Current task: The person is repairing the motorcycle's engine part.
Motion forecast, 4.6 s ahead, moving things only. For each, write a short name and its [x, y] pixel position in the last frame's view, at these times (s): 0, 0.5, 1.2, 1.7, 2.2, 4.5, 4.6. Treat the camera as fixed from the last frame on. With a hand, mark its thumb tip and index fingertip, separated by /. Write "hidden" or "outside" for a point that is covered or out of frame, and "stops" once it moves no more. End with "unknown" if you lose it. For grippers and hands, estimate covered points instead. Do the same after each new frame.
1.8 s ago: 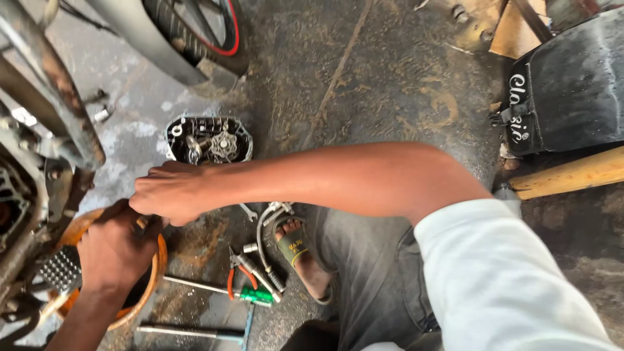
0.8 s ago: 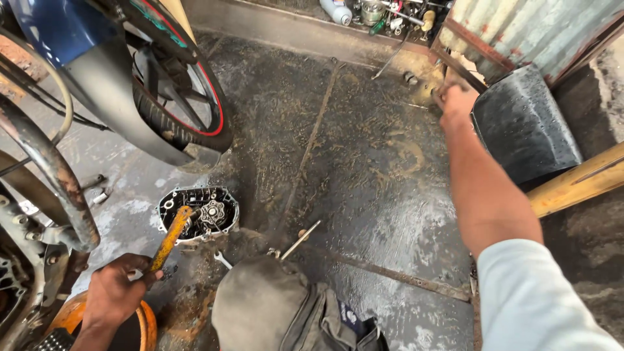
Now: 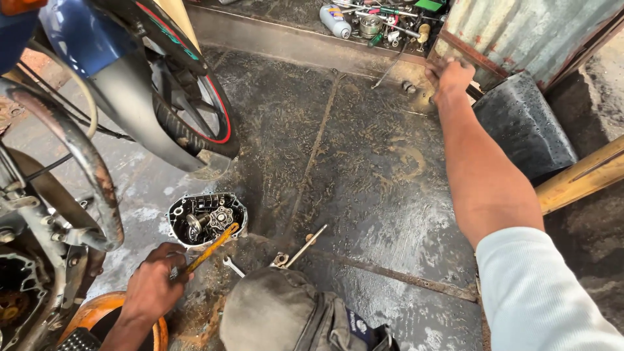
orange-yellow hacksaw blade: [209, 251] [214, 242] [215, 237] [215, 234] [214, 235] hidden [223, 277]
left hand: [191, 277]/[185, 269] [195, 270]/[189, 262] [195, 264]/[190, 253] stops
right hand: [450, 55]/[452, 56] [474, 43]/[467, 63] [451, 36]/[451, 52] [435, 41]/[431, 50] [444, 50]/[444, 57] [478, 9]/[448, 44] [493, 8]/[459, 46]

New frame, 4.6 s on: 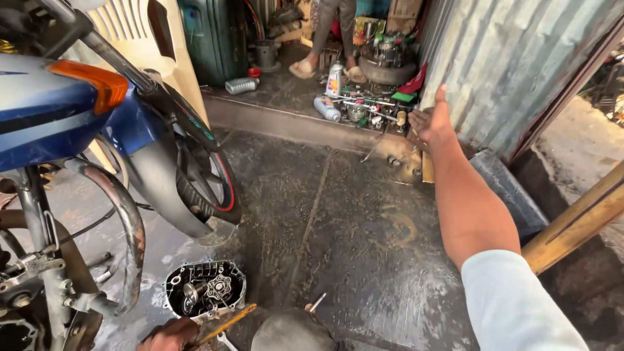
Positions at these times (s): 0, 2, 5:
orange-yellow hacksaw blade: [227, 324] [202, 350] [186, 346]
left hand: [197, 339]/[197, 329] outside outside/[157, 339]
right hand: [448, 87]/[428, 113] outside outside

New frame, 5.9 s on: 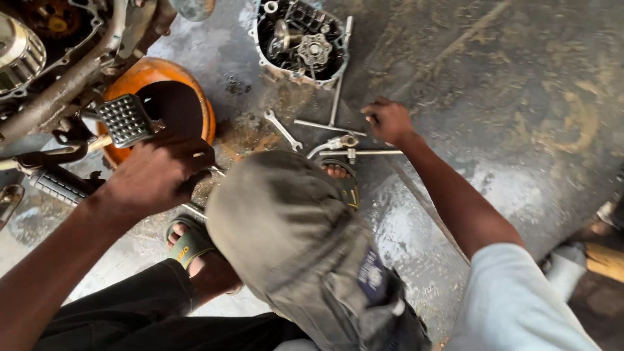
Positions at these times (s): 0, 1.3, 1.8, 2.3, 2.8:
orange-yellow hacksaw blade: hidden [263, 213] [262, 204] [236, 199] [236, 199]
steel T-handle socket wrench: [338, 90] [338, 90] [370, 124] [296, 182] [233, 276]
left hand: [189, 193]/[176, 179] [237, 210]/[247, 205] [231, 214]/[230, 194] [233, 185]/[239, 162] [241, 223]/[210, 147]
right hand: [369, 121]/[363, 113] [358, 136]/[344, 133] [382, 128]/[380, 121] [329, 128]/[322, 127] [259, 174]/[255, 168]

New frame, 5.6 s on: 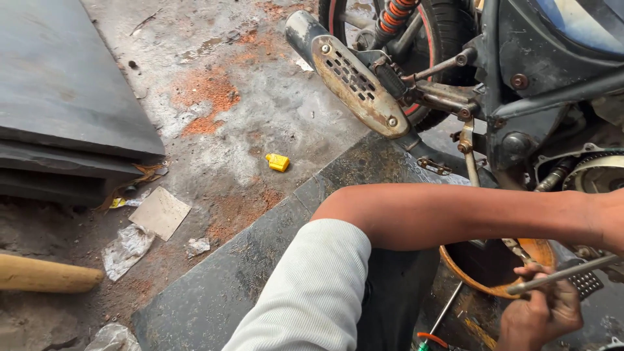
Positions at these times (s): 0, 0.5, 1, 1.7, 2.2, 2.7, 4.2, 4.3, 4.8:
steel T-handle socket wrench: [556, 280] [542, 284] [543, 287] [548, 283] [587, 306] hidden [595, 346] [601, 314] [606, 318]
right hand: [555, 285]/[549, 284] [578, 291]/[576, 285] [571, 283]/[578, 278] [566, 295]/[513, 275] [589, 315]/[545, 317] [569, 316]/[578, 324] [568, 337]/[537, 325] [571, 334]/[540, 321] [575, 335]/[548, 323]

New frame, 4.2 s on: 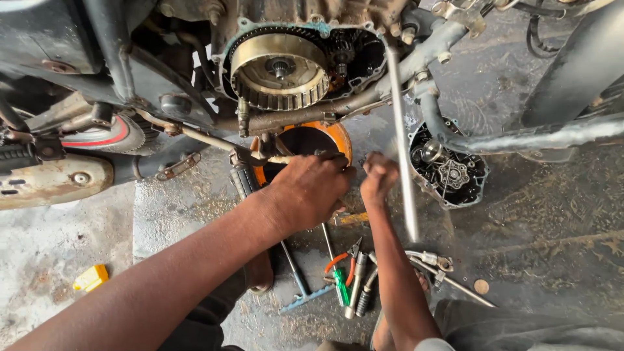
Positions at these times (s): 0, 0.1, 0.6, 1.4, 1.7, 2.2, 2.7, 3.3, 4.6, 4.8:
steel T-handle socket wrench: [397, 146] [381, 122] [383, 124] [385, 123] [394, 139] [397, 136] [378, 127] [385, 124] [385, 129] [398, 146]
left hand: [341, 212]/[341, 178] [341, 212]/[342, 176] [341, 209]/[344, 175] [343, 203]/[344, 174] [343, 203]/[342, 175] [344, 203]/[342, 176] [343, 199]/[337, 180] [348, 196]/[343, 174] stops

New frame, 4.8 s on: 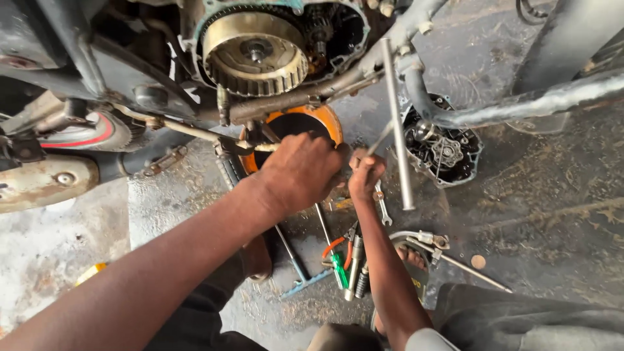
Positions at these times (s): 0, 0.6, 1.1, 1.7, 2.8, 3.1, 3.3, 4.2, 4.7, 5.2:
steel T-handle socket wrench: [389, 132] [372, 114] [369, 114] [367, 124] [357, 130] [369, 130] [379, 131] [367, 121] [371, 115] [371, 116]
left hand: [334, 183]/[333, 157] [335, 182]/[329, 162] [334, 183]/[328, 161] [335, 180]/[327, 162] [334, 171]/[325, 162] [358, 150]/[362, 122] [353, 130]/[348, 108] [354, 122]/[350, 96] [354, 125]/[354, 95] [343, 115]/[350, 97]
right hand: [370, 155]/[355, 163] [366, 153]/[355, 165] [368, 155]/[357, 166] [363, 162]/[353, 174] [357, 164]/[351, 169] [391, 161]/[384, 162] [374, 154]/[363, 167] [362, 153]/[354, 170] stops

